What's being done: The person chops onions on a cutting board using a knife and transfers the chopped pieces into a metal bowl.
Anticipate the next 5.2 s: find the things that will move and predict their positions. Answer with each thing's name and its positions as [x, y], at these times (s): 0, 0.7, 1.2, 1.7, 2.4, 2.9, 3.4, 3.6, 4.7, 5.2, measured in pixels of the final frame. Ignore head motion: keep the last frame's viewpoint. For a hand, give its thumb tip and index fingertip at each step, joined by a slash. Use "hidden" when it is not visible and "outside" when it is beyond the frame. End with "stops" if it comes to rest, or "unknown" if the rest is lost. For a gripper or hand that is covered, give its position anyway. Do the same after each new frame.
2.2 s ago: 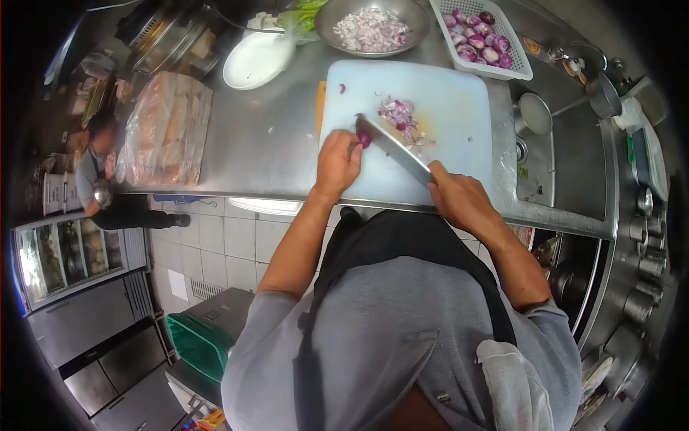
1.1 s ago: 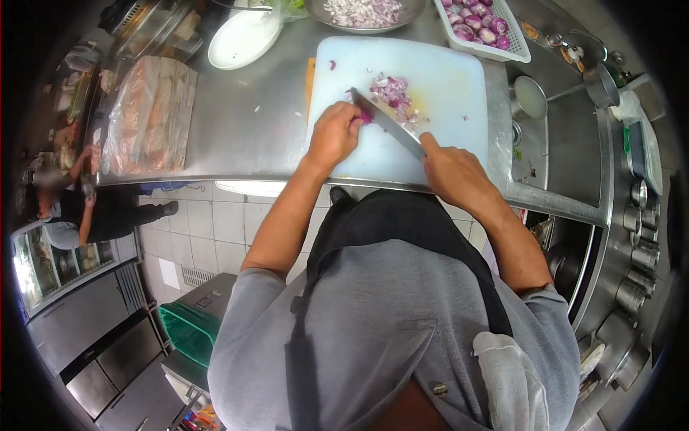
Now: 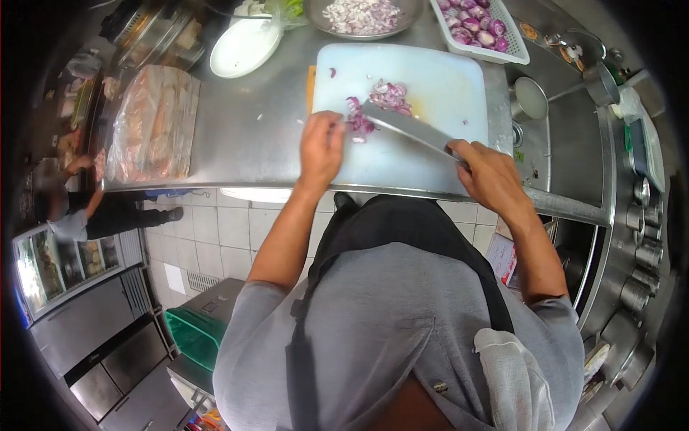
steel cleaver: [409, 127] [472, 108] [413, 66] [480, 110] [433, 129] [459, 180] [383, 135] [380, 126] [463, 98] [397, 126]
pile of chopped onion: [385, 101] [385, 101] [387, 109] [382, 115] [392, 126] [404, 129] [386, 111] [377, 98] [365, 15] [365, 15]
left hand: [343, 127]/[339, 118] [353, 75]/[321, 55] [384, 165]/[367, 102] [378, 73]/[357, 40] [380, 158]/[386, 97] [406, 150]/[407, 109] [386, 114]/[369, 91] [379, 93]/[361, 75] [381, 56]/[362, 30] [374, 141]/[341, 95]
right hand: [463, 166]/[455, 148] [503, 156]/[498, 133] [457, 101]/[445, 87] [493, 157]/[492, 132] [445, 180]/[450, 160] [445, 210]/[448, 212] [372, 167]/[377, 167] [376, 154]/[377, 146] [483, 134]/[480, 121] [433, 159]/[432, 147]

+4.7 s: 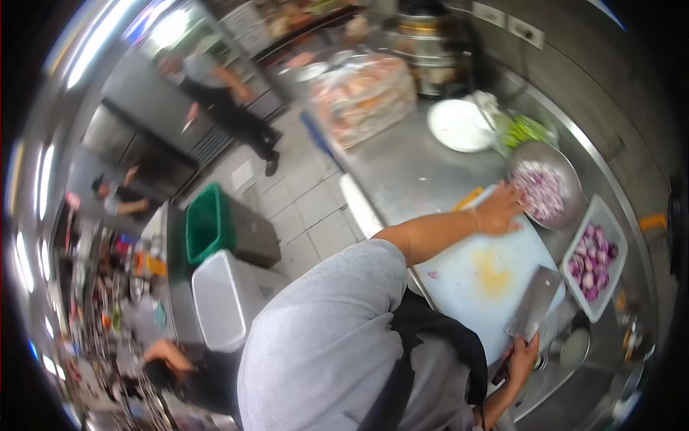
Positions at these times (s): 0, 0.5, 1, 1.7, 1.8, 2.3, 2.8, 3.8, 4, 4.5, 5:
steel cleaver: [533, 304] [482, 278] [461, 284] [520, 329] [513, 336] [513, 330] [515, 326] [481, 263] [482, 262] [491, 261] [488, 266]
peeled red onion: hidden hidden hidden hidden hidden hidden [597, 265] [470, 246] stops
left hand: [520, 229]/[528, 201] [461, 271]/[476, 226] [477, 267]/[483, 237] [548, 197]/[546, 180] [548, 207]/[548, 189] [581, 277]/[583, 263] [595, 278]/[603, 252] [464, 244]/[472, 238] [466, 245]/[472, 239] [476, 254]/[482, 245] [470, 245]/[476, 241]
right hand: [518, 337]/[525, 328] [477, 317]/[484, 311] [436, 300]/[441, 301] [493, 370]/[501, 368] [492, 376]/[498, 374] [501, 374]/[506, 367] [499, 368]/[505, 366] [479, 307]/[490, 306] [478, 302]/[488, 300] [489, 300]/[497, 293] [488, 311]/[497, 307]

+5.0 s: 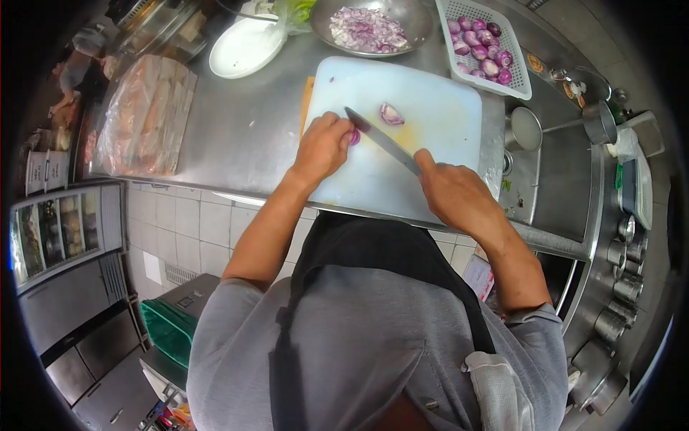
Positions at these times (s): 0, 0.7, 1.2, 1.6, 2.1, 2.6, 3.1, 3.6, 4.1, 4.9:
steel cleaver: [383, 141] [378, 147] [376, 155] [405, 157] [385, 148] [377, 151] [375, 157] [389, 152] [386, 155] [394, 159]
peeled red onion: [352, 137] [343, 140] [339, 142] [352, 139] [361, 141] [353, 144] [347, 143] [350, 144] [366, 144] [359, 143]
left hand: [348, 135]/[350, 127] [343, 140]/[345, 134] [340, 140]/[340, 136] [352, 138]/[353, 127] [359, 141]/[359, 136] [353, 143]/[353, 138] [349, 147]/[349, 143] [345, 144]/[350, 135] [362, 149]/[363, 142] [360, 162]/[363, 151]
right hand: [426, 181]/[430, 169] [417, 186]/[421, 176] [411, 187]/[416, 179] [436, 197]/[441, 188] [425, 189]/[424, 180] [412, 191]/[414, 182] [408, 193]/[412, 181] [422, 194]/[426, 182] [419, 196]/[422, 186] [425, 202]/[427, 188]

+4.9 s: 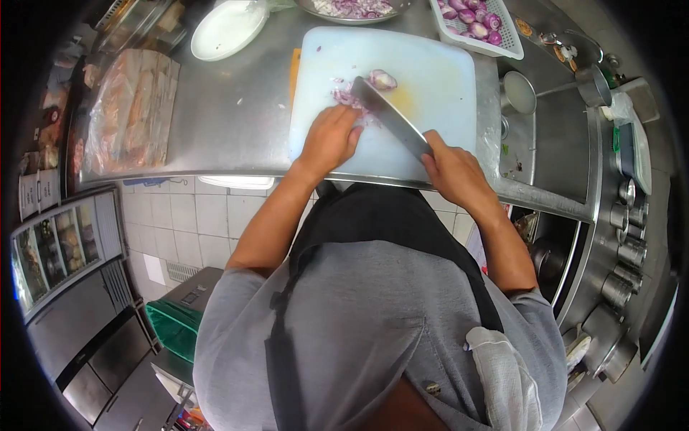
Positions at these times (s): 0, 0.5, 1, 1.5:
steel cleaver: [391, 117] [394, 129] [328, 150] [382, 89]
peeled red onion: [353, 103] [363, 94] [368, 101] [401, 84]
red onion half: [382, 80] [382, 80] [403, 63] [325, 85]
left hand: [356, 125]/[358, 113] [374, 112]/[348, 73] [408, 75]/[400, 59] [336, 91]/[323, 72]
right hand: [428, 159]/[429, 145] [442, 158]/[424, 141] [362, 167]/[353, 155] [424, 132]/[423, 121]

